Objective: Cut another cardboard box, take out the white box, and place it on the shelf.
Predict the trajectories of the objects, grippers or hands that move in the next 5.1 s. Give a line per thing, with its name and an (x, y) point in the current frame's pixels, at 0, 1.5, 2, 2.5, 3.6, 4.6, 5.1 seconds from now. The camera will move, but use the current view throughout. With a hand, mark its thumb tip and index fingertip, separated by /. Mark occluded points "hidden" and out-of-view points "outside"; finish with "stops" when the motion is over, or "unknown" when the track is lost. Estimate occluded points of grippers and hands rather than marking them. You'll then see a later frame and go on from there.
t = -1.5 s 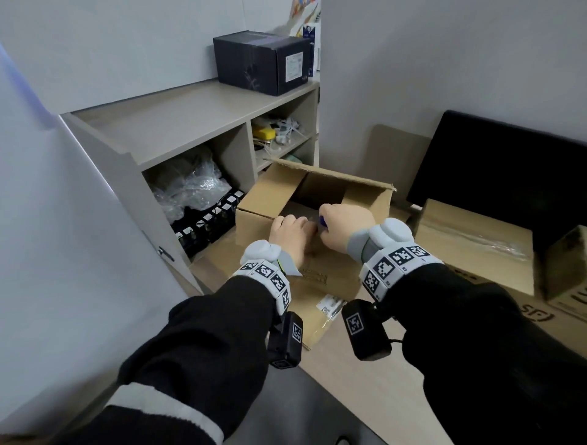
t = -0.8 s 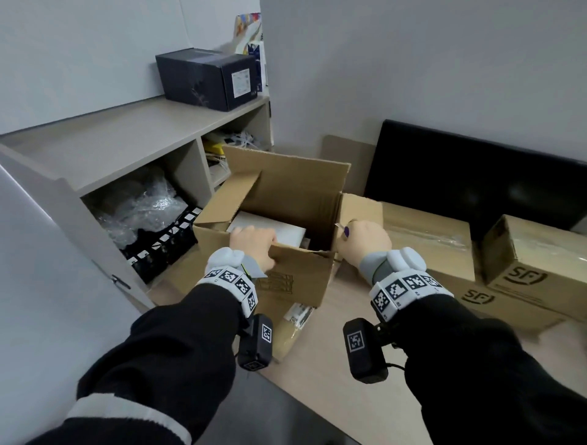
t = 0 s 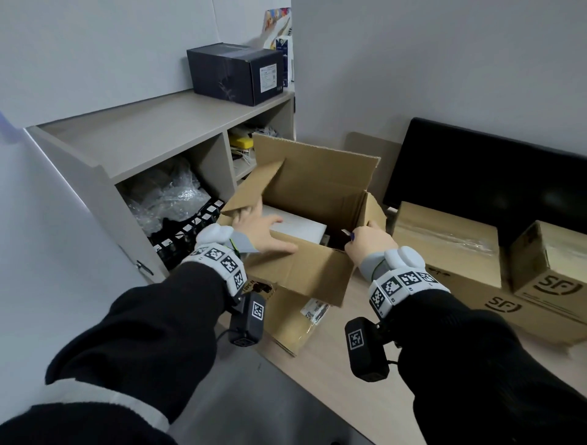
brown cardboard box with drawer print: (303, 225) (303, 239) stops
purple utility knife: (350, 236) hidden hidden (337, 203) (196, 85) (213, 70) (346, 136)
white watch box: (293, 227) (294, 229) (300, 222) (302, 178) (205, 95) (211, 101) (211, 101)
left hand: (297, 250)/(283, 220) (280, 214)/(272, 212) (285, 203)/(285, 210) (278, 149)/(262, 149) (167, 84)/(162, 59) (248, 85)/(248, 80) (286, 167)/(289, 152)
right hand: (356, 240)/(358, 249) (321, 226)/(328, 233) (321, 220)/(326, 226) (323, 179)/(326, 188) (215, 88)/(220, 91) (270, 83)/(265, 85) (370, 176)/(371, 180)

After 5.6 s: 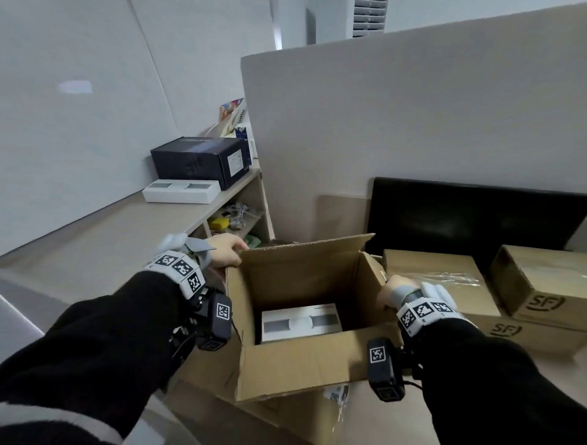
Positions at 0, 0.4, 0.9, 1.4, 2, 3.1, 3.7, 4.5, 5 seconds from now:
brown cardboard box with drawer print: (307, 317) (312, 264) (297, 272) (304, 271) (306, 269) (301, 277) (300, 267) (295, 257) (289, 259)
purple utility knife: (386, 263) (397, 287) (358, 308) (357, 366) (369, 370) stops
left hand: (236, 263)/(246, 252) (241, 202)/(254, 191) (229, 242)/(235, 221) (262, 246)/(252, 225) (262, 241)/(256, 231) (256, 220)/(239, 223) (255, 218)/(262, 215) (306, 268)/(304, 248) (291, 263)/(256, 257)
right hand: (382, 306)/(388, 296) (384, 266)/(386, 267) (344, 281)/(344, 286) (348, 332)/(348, 332) (364, 323)/(387, 318) (311, 220)/(360, 210) (316, 209)/(356, 197) (312, 192)/(344, 187) (314, 194)/(346, 191)

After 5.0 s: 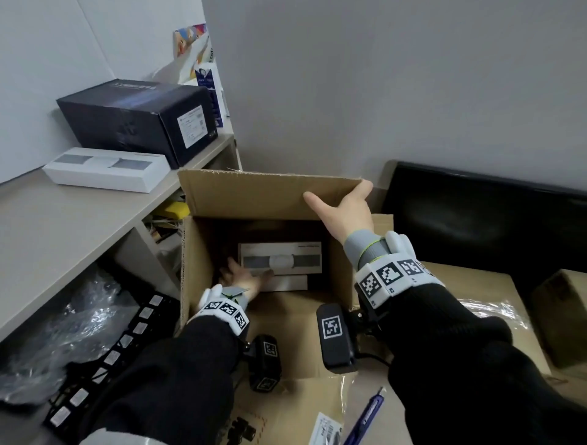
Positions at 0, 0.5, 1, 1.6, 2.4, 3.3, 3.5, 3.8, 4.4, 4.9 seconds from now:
brown cardboard box with drawer print: (271, 266) (270, 259) (276, 271) (275, 283) (272, 272) (266, 273) (267, 277) (267, 277) (267, 277) (273, 274)
white watch box: (281, 259) (289, 259) (296, 256) (234, 215) (129, 143) (102, 154) (92, 152) stops
left hand: (272, 272)/(227, 259) (273, 265)/(240, 255) (275, 256)/(261, 235) (192, 207)/(172, 187) (65, 130)/(46, 143) (161, 170)/(150, 148) (145, 170)/(138, 148) (147, 181)/(127, 150) (150, 171)/(96, 124) (289, 204)/(286, 195)
right hand: (308, 190)/(355, 184) (309, 189)/(354, 186) (311, 191)/(356, 187) (316, 199)/(355, 195) (311, 190)/(354, 187) (308, 198)/(351, 196) (309, 201)/(353, 199) (308, 203)/(350, 201) (311, 199)/(352, 199) (316, 203)/(354, 198)

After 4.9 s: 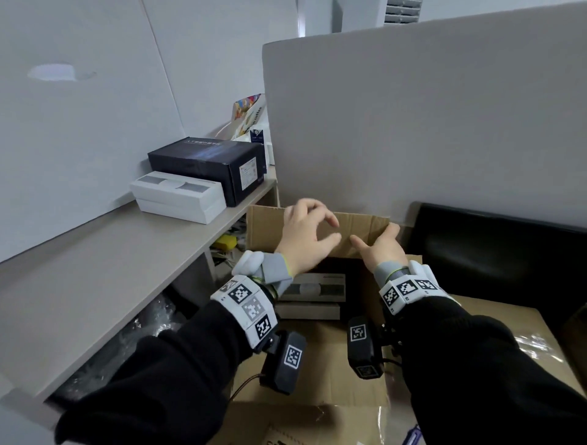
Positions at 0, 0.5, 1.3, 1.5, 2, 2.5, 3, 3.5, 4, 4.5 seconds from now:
brown cardboard box with drawer print: (316, 298) (316, 303) (310, 288) (311, 290) (313, 306) (312, 316) (308, 313) (302, 291) (296, 283) (298, 281)
white watch box: (308, 311) (308, 311) (308, 311) (316, 316) (314, 325) (295, 281) (277, 209) (209, 182) (201, 180) (192, 176)
left hand: (340, 234)/(335, 227) (324, 306)/(315, 297) (307, 315)/(291, 303) (313, 321)/(298, 304) (315, 340)/(300, 306) (294, 291)/(284, 242) (243, 220)/(226, 180) (177, 187)/(164, 164) (168, 182)/(169, 169) (236, 184)/(202, 161)
right hand: (355, 236)/(387, 233) (358, 242)/(386, 237) (351, 235)/(374, 239) (353, 236)/(376, 240) (358, 248)/(381, 252) (354, 252)/(380, 249) (354, 247)/(381, 246) (346, 226)/(373, 229) (351, 225)/(371, 230) (352, 225)/(372, 231)

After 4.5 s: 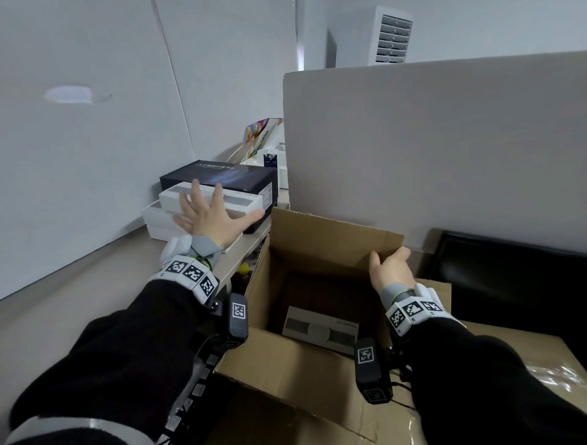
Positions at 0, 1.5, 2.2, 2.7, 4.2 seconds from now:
brown cardboard box with drawer print: (321, 312) (323, 316) (322, 309) (322, 310) (321, 337)
white watch box: (211, 202) (180, 204) stops
white watch box: (320, 331) (320, 331) (332, 335) (336, 338) (258, 203)
left hand: (259, 211)/(221, 187) (326, 318)/(307, 305) (311, 334)/(306, 326) (304, 325)/(302, 312) (214, 174)/(198, 179)
right hand: (376, 253)/(396, 259) (377, 262)/(389, 262) (378, 258)/(391, 261) (378, 260)/(392, 264) (384, 278)/(400, 282)

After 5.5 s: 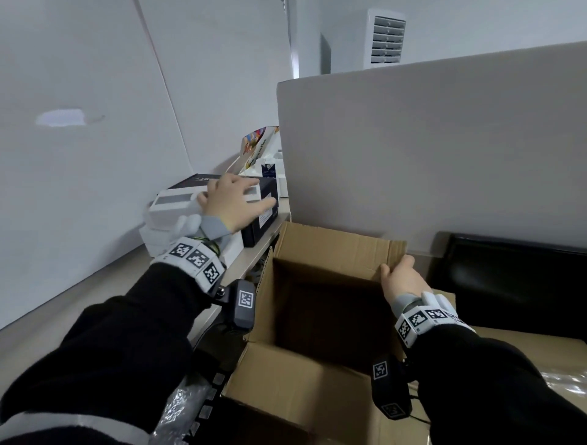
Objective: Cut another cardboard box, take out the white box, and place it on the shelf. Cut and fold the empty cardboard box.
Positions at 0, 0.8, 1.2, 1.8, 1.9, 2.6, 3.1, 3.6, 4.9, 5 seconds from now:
brown cardboard box with drawer print: (326, 326) (327, 329) (326, 328) (346, 358) (355, 373) (359, 435) outside (374, 342) (342, 419) (338, 424)
white watch box: (202, 204) (191, 196) (187, 197) stops
left hand: (269, 198)/(259, 183) (231, 226)/(235, 196) (241, 224)/(222, 190) (355, 306)/(341, 255) (361, 318)/(347, 259) (338, 375)/(297, 360) (284, 377)/(234, 382) (304, 279)/(246, 283) (393, 390)/(364, 341) (393, 390)/(365, 342)
right hand: (387, 264)/(403, 270) (388, 265)/(404, 270) (388, 267)/(405, 272) (397, 291)/(416, 297) (402, 301)/(418, 306) (420, 379)/(415, 378) (397, 413)/(397, 400) (452, 363)/(459, 317) outside outside

